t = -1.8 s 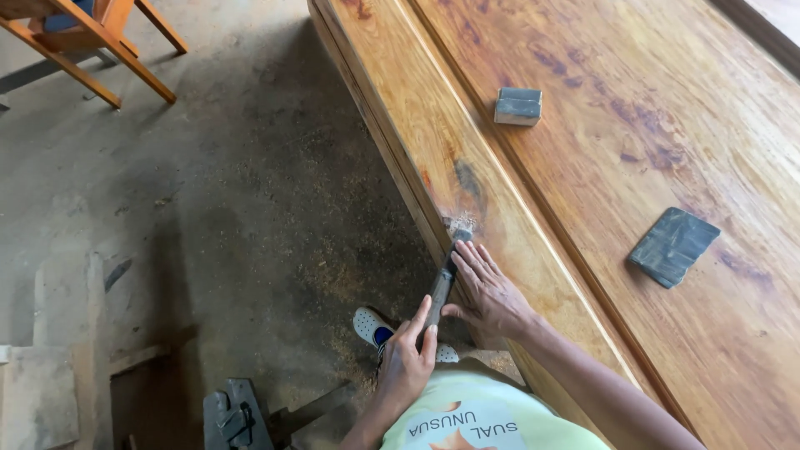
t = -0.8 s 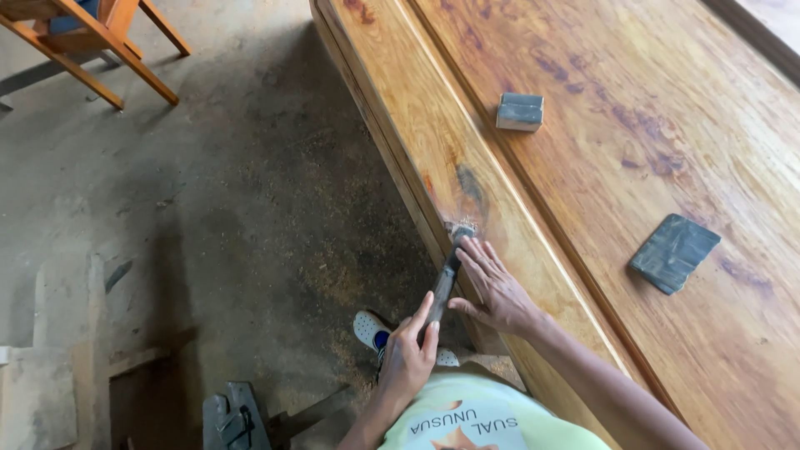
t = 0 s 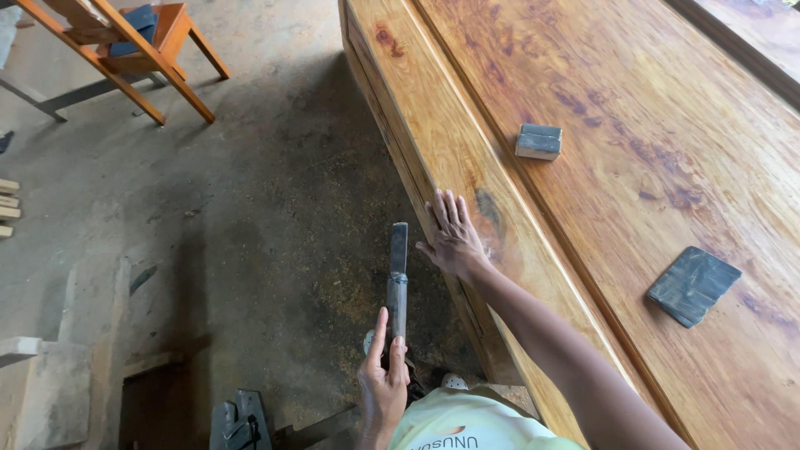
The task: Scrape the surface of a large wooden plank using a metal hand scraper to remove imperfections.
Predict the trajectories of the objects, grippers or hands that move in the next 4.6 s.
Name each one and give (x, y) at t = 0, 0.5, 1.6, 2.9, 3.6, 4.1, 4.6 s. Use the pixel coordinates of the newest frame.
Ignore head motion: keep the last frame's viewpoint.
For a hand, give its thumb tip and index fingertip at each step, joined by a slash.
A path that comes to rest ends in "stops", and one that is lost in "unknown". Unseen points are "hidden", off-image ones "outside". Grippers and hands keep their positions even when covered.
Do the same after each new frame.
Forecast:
metal hand scraper: (398, 283) (392, 291) (471, 303) stops
left hand: (401, 343)/(384, 309) (396, 345)/(380, 312) (456, 352)/(449, 321) (459, 350)/(453, 318) (458, 349)/(450, 318) (460, 346)/(453, 315) (457, 352)/(449, 320)
right hand: (417, 246)/(430, 203) (460, 238)/(482, 194) (489, 275)/(532, 236) (490, 271)/(535, 233) stops

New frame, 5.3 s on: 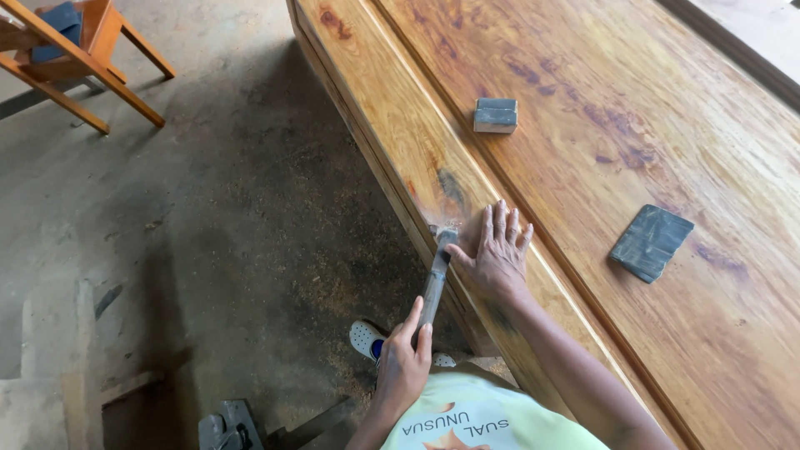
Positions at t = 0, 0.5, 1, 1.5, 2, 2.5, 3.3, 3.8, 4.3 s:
left hand: (427, 330)/(416, 300) (426, 328)/(417, 297) (425, 328)/(414, 299) (430, 329)/(419, 298) (429, 328)/(418, 298) (427, 332)/(417, 301) (420, 412)/(409, 377) (424, 351)/(413, 320) (427, 323)/(416, 294)

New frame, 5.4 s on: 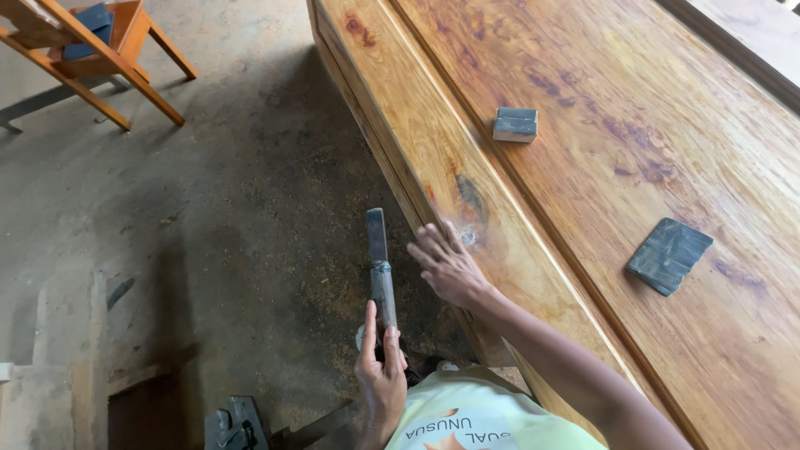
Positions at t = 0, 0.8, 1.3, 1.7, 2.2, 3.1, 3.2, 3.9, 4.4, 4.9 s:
metal hand scraper: (381, 271) (449, 300) (446, 303) (441, 309) (437, 316) (437, 299) (439, 295) (448, 291) (446, 295) (453, 284)
left hand: (392, 334)/(370, 303) (434, 351)/(428, 322) (433, 353)/(427, 318) (430, 352)/(425, 318) (433, 350)/(427, 313) (423, 344)/(418, 312) (426, 342)/(421, 310) (435, 336)/(429, 305) (432, 342)/(429, 310) (440, 331)/(436, 301)
right hand: (422, 276)/(410, 243) (509, 257)/(506, 230) (426, 247)/(419, 234) (422, 247)/(405, 242) (431, 273)/(424, 268) (463, 262)/(513, 214) (462, 262)/(513, 215) (467, 258)/(517, 217) (465, 261)/(518, 216) (470, 250)/(516, 215)

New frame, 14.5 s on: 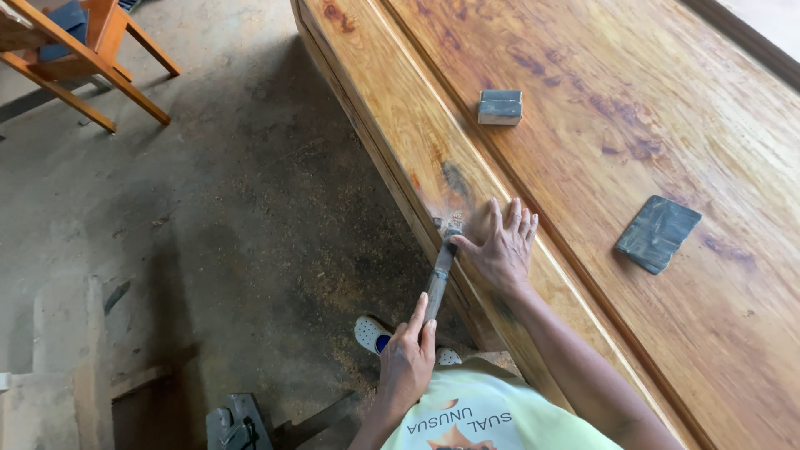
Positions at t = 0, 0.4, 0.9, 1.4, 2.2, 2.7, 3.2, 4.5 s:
metal hand scraper: (440, 275) (439, 277) (440, 270) (439, 270) (436, 276) (435, 277) (440, 269) (364, 277)
left hand: (431, 325)/(424, 295) (431, 324)/(422, 295) (431, 319)/(424, 288) (431, 320)/(422, 290) (427, 327)/(419, 296) (426, 325)/(419, 296) (431, 315)/(422, 285) (368, 329)/(353, 300)
right hand: (449, 239)/(494, 199) (449, 239)/(492, 199) (451, 234)/(492, 198) (449, 234)/(491, 198) (447, 242)/(489, 199) (447, 241)/(487, 200) (451, 232)/(490, 198) (411, 265)/(397, 226)

